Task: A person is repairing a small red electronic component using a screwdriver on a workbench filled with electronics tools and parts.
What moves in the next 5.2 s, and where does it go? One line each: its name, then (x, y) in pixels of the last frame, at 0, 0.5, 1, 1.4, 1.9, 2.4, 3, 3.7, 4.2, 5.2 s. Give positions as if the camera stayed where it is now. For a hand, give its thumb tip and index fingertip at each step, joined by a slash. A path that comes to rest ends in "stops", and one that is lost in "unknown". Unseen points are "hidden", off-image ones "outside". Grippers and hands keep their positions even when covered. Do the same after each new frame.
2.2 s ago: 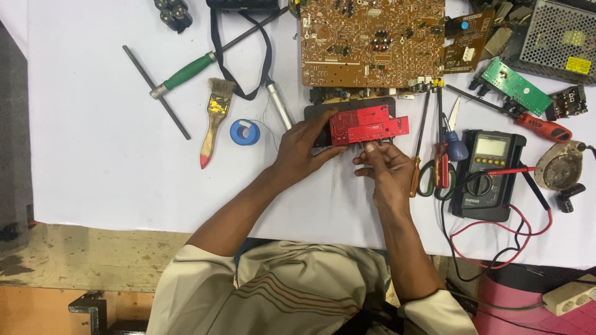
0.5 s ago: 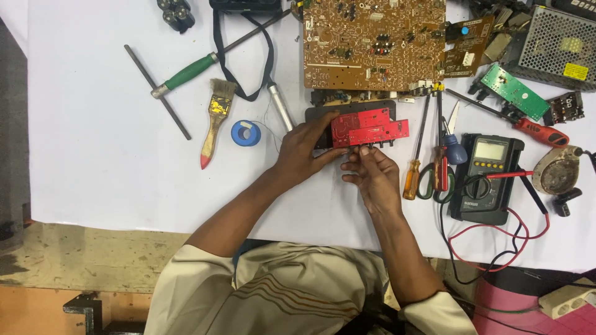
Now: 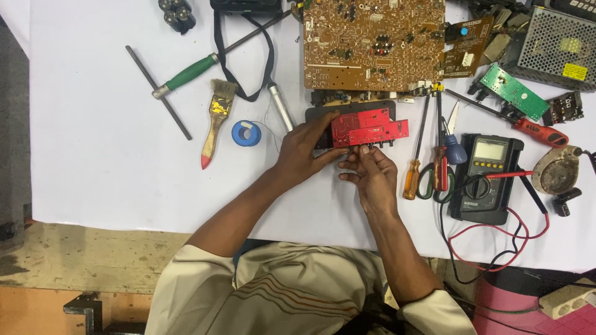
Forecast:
red circuit board module with black base: (362, 128) (363, 128) (357, 134) stops
wooden paintbrush with red tip: (216, 122) (216, 122) (216, 122) (216, 122) (216, 122) (216, 122) (216, 122) (216, 122) (216, 120) (303, 183)
left hand: (341, 151)/(335, 113) (342, 151)/(335, 113) (342, 155)/(347, 146) (335, 155)/(330, 131) (337, 154)/(329, 115) (334, 151)/(326, 112) (340, 156)/(336, 121) (282, 138)/(260, 123) (215, 141)/(204, 138) (313, 186)/(304, 176)
right hand: (361, 148)/(355, 153) (372, 163)/(368, 163) (382, 151)/(381, 150) (372, 153)/(372, 153) (371, 146)/(373, 132) (371, 142)/(375, 133) (368, 131)/(369, 115) (383, 166)/(388, 145) (372, 189)/(369, 186) (330, 167)/(324, 157)

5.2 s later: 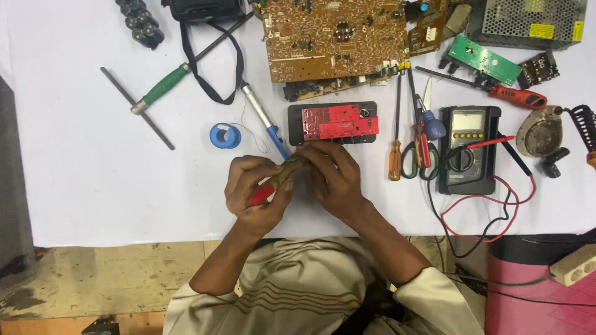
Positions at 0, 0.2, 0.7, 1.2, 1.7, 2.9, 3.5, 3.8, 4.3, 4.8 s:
wooden paintbrush with red tip: (282, 177) (291, 159) (294, 152) (294, 156) (290, 151) (291, 156) (298, 159) stops
screwdriver with translucent orange handle: (397, 133) (397, 133) (397, 133) (400, 142) (469, 155) (392, 143) (396, 151) (422, 132) (384, 104) (366, 109)
left hand: (288, 177)/(277, 168) (295, 157)/(292, 156) (302, 144)/(296, 136) (303, 154)/(293, 149) (297, 152)/(288, 145) (301, 158)/(299, 149) (311, 160)/(307, 150) (307, 158)/(302, 150) stops
right hand: (306, 157)/(298, 148) (330, 153)/(325, 137) (394, 161)/(379, 149) (400, 162)/(396, 160) (522, 170)/(524, 154) (374, 138)/(382, 131) (410, 171)/(395, 136) (430, 136)/(427, 115) (391, 92)/(482, 81) (392, 103)/(427, 91)

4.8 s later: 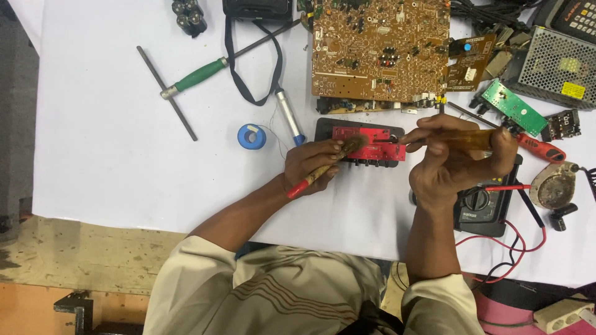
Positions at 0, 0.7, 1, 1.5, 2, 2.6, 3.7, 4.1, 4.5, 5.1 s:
screwdriver with translucent orange handle: (433, 140) (433, 157) (438, 158) (432, 145) (410, 133) (413, 132) (416, 134) (415, 136) (415, 138) (414, 143)
right hand: (447, 137)/(499, 135) (452, 162)/(506, 173) (453, 158)/(509, 176) (442, 143)/(488, 143) (393, 130)/(418, 106) (399, 136)/(423, 118) (423, 126)/(430, 112) (422, 130)/(432, 116) (428, 137)/(425, 121) (419, 145)/(422, 130)

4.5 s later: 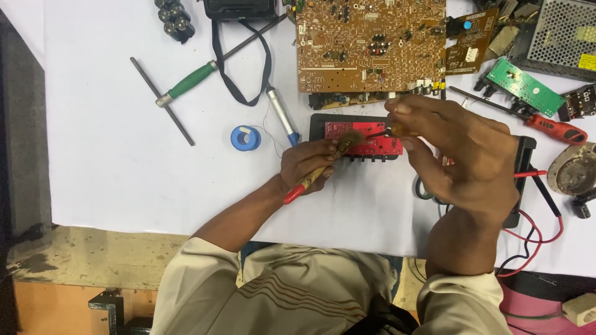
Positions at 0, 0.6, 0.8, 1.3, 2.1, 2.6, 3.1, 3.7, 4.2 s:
wooden paintbrush with red tip: (323, 167) (323, 167) (323, 167) (325, 167) (321, 165) (315, 150) (345, 138) (344, 140) (333, 157)
screwdriver with translucent orange handle: (394, 130) (394, 135) (412, 128) (407, 124) (400, 131) (400, 131) (406, 125) (395, 132) (394, 129)
left hand: (331, 169)/(329, 159) (331, 168)/(330, 160) (330, 170)/(330, 161) (332, 169)/(331, 160) (326, 168)/(325, 159) (319, 152)/(325, 139) (352, 143)/(354, 129) (349, 144)/(354, 132) (349, 155)/(344, 142)
right hand: (409, 127)/(401, 111) (400, 137)/(401, 121) (421, 122)/(428, 99) (420, 121)/(421, 97) (407, 126)/(415, 102) (400, 130)/(408, 99) (406, 123)/(408, 94) (396, 130)/(402, 98) (395, 126)/(398, 104)

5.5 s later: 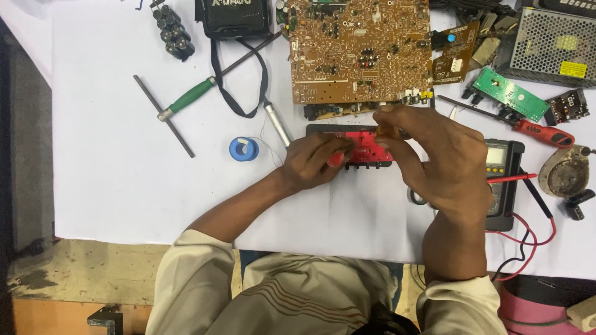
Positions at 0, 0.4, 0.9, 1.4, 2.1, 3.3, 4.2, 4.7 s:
wooden paintbrush with red tip: (341, 154) (338, 159) (341, 159) (341, 155) (341, 161) (353, 159) (353, 142) (344, 136)
left hand: (348, 150)/(346, 142) (349, 152)/(346, 143) (346, 152)/(346, 144) (343, 150)/(344, 140) (351, 154)/(349, 145) (355, 160)/(354, 145) (351, 144)/(349, 133) (345, 141)/(342, 128)
right hand: (386, 130)/(383, 115) (392, 129)/(398, 108) (390, 131)/(385, 117) (387, 137)/(381, 118) (390, 132)/(384, 115) (383, 147)/(387, 126) (394, 131)/(390, 111) (398, 130)/(398, 104)

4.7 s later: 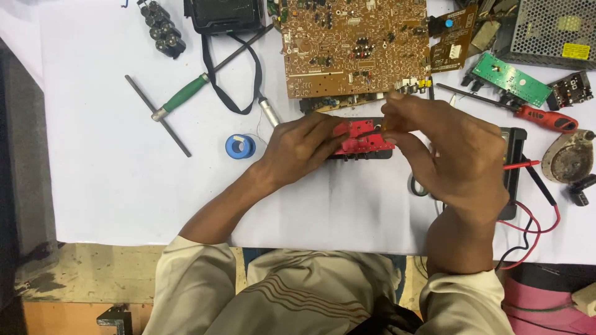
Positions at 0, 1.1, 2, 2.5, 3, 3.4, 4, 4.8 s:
wooden paintbrush with red tip: (340, 131) (343, 139) (342, 139) (342, 141) (344, 142) stops
screwdriver with translucent orange handle: (386, 126) (387, 130) (384, 137) (383, 132) (382, 132) (380, 134) stops
left hand: (341, 136)/(338, 123) (343, 139)/(345, 129) (343, 141)/(341, 133) (344, 141)/(345, 132) stops
right hand: (394, 124)/(393, 97) (399, 129)/(398, 101) (382, 136)/(385, 113) (385, 137)/(393, 110) (390, 137)/(395, 104) (374, 152)/(379, 111) (370, 152)/(381, 96) (388, 138)/(383, 105)

